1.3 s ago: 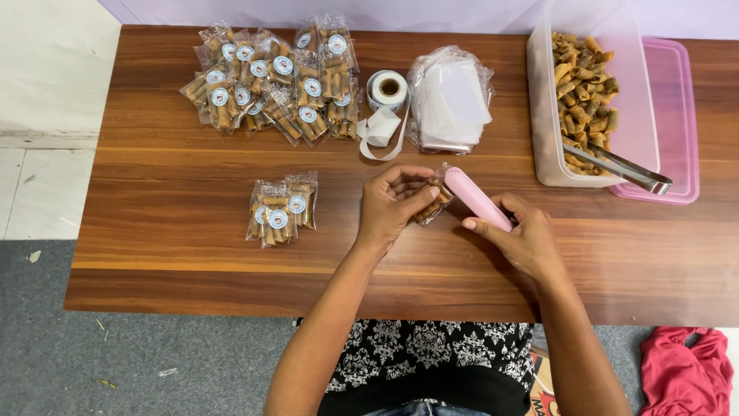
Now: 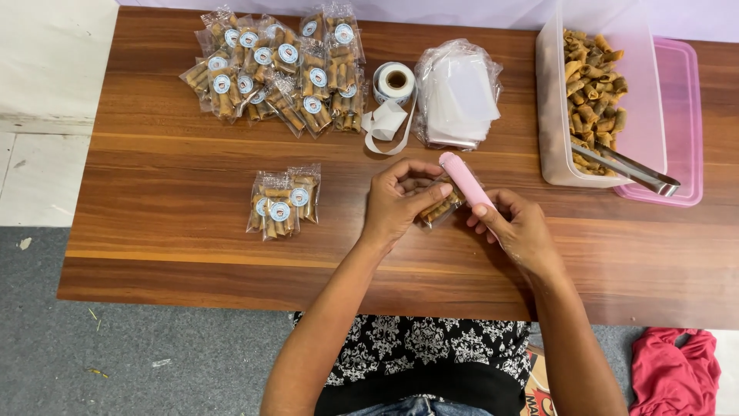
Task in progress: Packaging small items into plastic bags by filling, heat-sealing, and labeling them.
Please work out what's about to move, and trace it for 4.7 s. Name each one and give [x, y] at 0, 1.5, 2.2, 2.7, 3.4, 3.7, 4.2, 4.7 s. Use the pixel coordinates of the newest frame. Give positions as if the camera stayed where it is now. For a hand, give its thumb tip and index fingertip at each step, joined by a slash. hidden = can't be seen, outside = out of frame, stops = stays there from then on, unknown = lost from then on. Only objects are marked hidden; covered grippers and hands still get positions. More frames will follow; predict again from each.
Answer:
pink heat sealer: [473, 193] [559, 222] [597, 243] [607, 250] stops
clear packet of snack rolls: [439, 201] [441, 192] [440, 193] [444, 195] [421, 191] [424, 192] [426, 178] [425, 189]
left hand: [452, 189]/[439, 169] [444, 187]/[435, 164] [444, 189]/[433, 169] [445, 186]/[430, 165] [414, 205]/[413, 193] [408, 198]/[401, 185] [423, 181]/[416, 169] [426, 183]/[419, 170]
right hand: [472, 206]/[472, 203] [543, 233]/[563, 217] [580, 251]/[619, 232] [478, 223]/[503, 179] [425, 206]/[442, 183] [442, 190]/[447, 172] [447, 189]/[455, 154] [432, 196]/[444, 172]

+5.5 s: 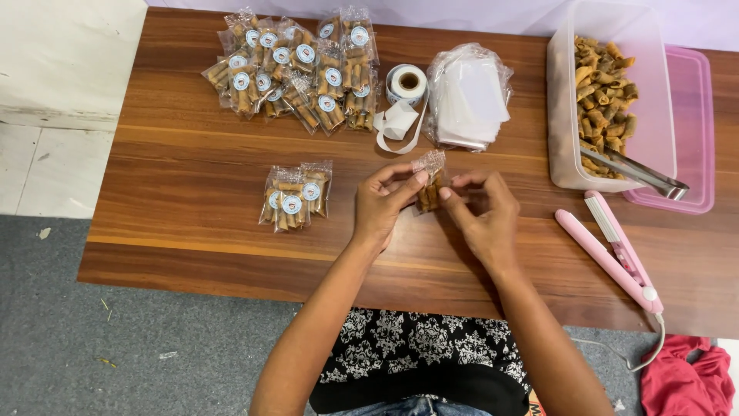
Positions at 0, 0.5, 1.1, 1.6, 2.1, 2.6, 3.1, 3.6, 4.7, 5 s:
roll of sticker labels: [408, 83] [408, 83] [408, 83] [413, 83] [405, 84] [437, 106] [426, 114] [418, 126] [401, 114] [373, 85]
round blue-white sticker: hidden hidden hidden hidden hidden hidden [432, 111] [429, 136] [435, 134] [508, 102]
left hand: [425, 176]/[418, 162] [424, 181]/[415, 163] [426, 194]/[428, 186] [429, 109]/[421, 85] [414, 107]/[408, 94] [443, 127]/[433, 112] [423, 118]/[422, 127] [421, 121]/[419, 130] [410, 118]/[403, 123] [383, 100]/[379, 100]
right hand: [443, 192]/[460, 185] [446, 186]/[458, 165] [443, 192]/[462, 167] [467, 111]/[460, 94] [458, 125]/[453, 106] [457, 122]/[468, 99] [431, 131]/[444, 110] [426, 140]/[438, 119] [431, 141]/[431, 142] [507, 101]/[512, 101]

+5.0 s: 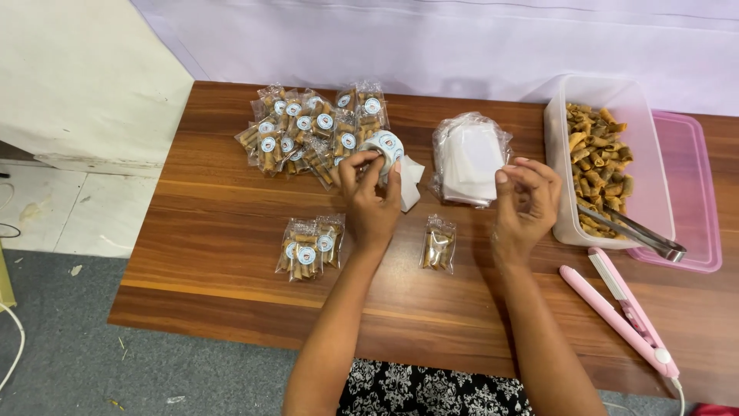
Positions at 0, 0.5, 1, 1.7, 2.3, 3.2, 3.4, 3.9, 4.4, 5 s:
roll of sticker labels: [383, 150] [410, 154] stops
round blue-white sticker: [503, 170] [484, 171] [468, 183] [447, 238] [446, 247] [442, 250] [441, 250] [441, 248] stops
left hand: [392, 164]/[389, 164] [415, 173]/[415, 165] [429, 169]/[419, 156] [426, 227]/[419, 227] [428, 236]/[423, 245] [433, 245]/[420, 247] [434, 250]/[420, 246] [434, 252]/[421, 249] [433, 249]/[419, 251] [430, 237]/[416, 247]
right hand: [502, 169]/[507, 169] [485, 172]/[490, 172] [470, 181]/[476, 176] [448, 235]/[452, 225] [449, 245]/[449, 240] [445, 247]/[443, 239] [445, 249]/[442, 239] [444, 250]/[447, 214] [447, 241]/[458, 213] [458, 230]/[463, 210]

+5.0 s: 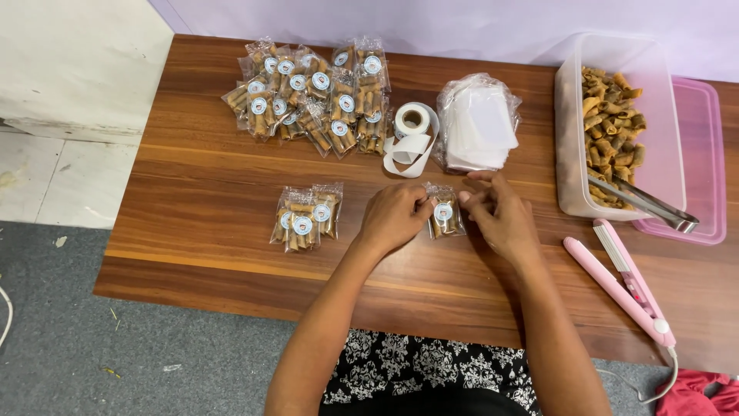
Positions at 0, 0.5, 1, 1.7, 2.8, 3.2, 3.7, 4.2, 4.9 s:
clear packet of snack rolls: [445, 211] [442, 209] [411, 209] [325, 211] stops
round blue-white sticker: [443, 211] [440, 209] [411, 205] [326, 210] [319, 212] stops
empty clear plastic bag: hidden hidden hidden hidden hidden hidden [497, 132] [508, 134] [478, 189]
labeled packet of snack rolls: [301, 226] [301, 226] [301, 226] [298, 218] [288, 214] stops
left hand: [433, 205]/[419, 216] [429, 203]/[426, 209] [405, 237]/[394, 201] [306, 245]/[295, 216] [412, 220]/[410, 205] [487, 174]/[494, 135] [473, 176]/[490, 139] [480, 172]/[483, 143] [470, 169]/[474, 161]
right hand: [463, 199]/[468, 177] [450, 210]/[457, 193] [427, 203]/[437, 181] [336, 210]/[348, 186] [469, 156]/[468, 175] [527, 139]/[526, 153] [516, 134]/[516, 146] [530, 146]/[519, 156] [490, 193]/[482, 188]

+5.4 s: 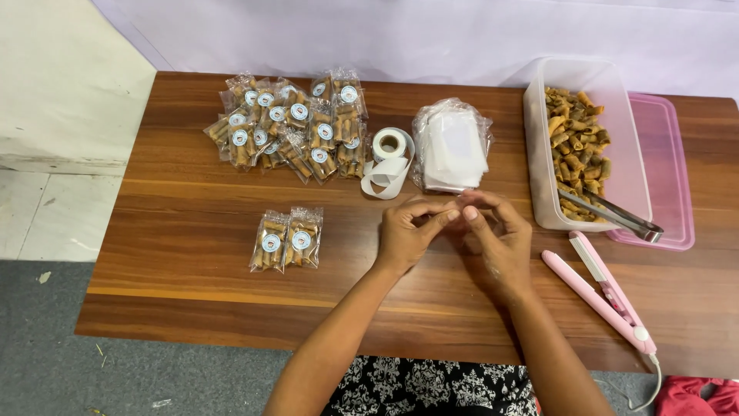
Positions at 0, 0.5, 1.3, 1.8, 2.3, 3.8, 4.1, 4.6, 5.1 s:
empty clear plastic bag: [458, 216] [463, 232] [461, 217] [460, 216] [459, 227] [460, 234] [459, 229] [458, 224] [452, 222]
left hand: [455, 214]/[453, 204] [465, 220]/[465, 207] [454, 213]/[452, 210] [448, 211]/[450, 211] [458, 232]/[455, 202] [453, 232]/[438, 237] [455, 233]/[439, 240] [460, 231]/[451, 208] [453, 230]/[441, 199]
right hand: [467, 205]/[469, 191] [467, 209]/[471, 207] [476, 209]/[488, 213] [464, 210]/[467, 211] [470, 224]/[475, 215] [453, 239]/[471, 233] [458, 230]/[463, 237] [464, 226]/[465, 217] [463, 222]/[468, 213]

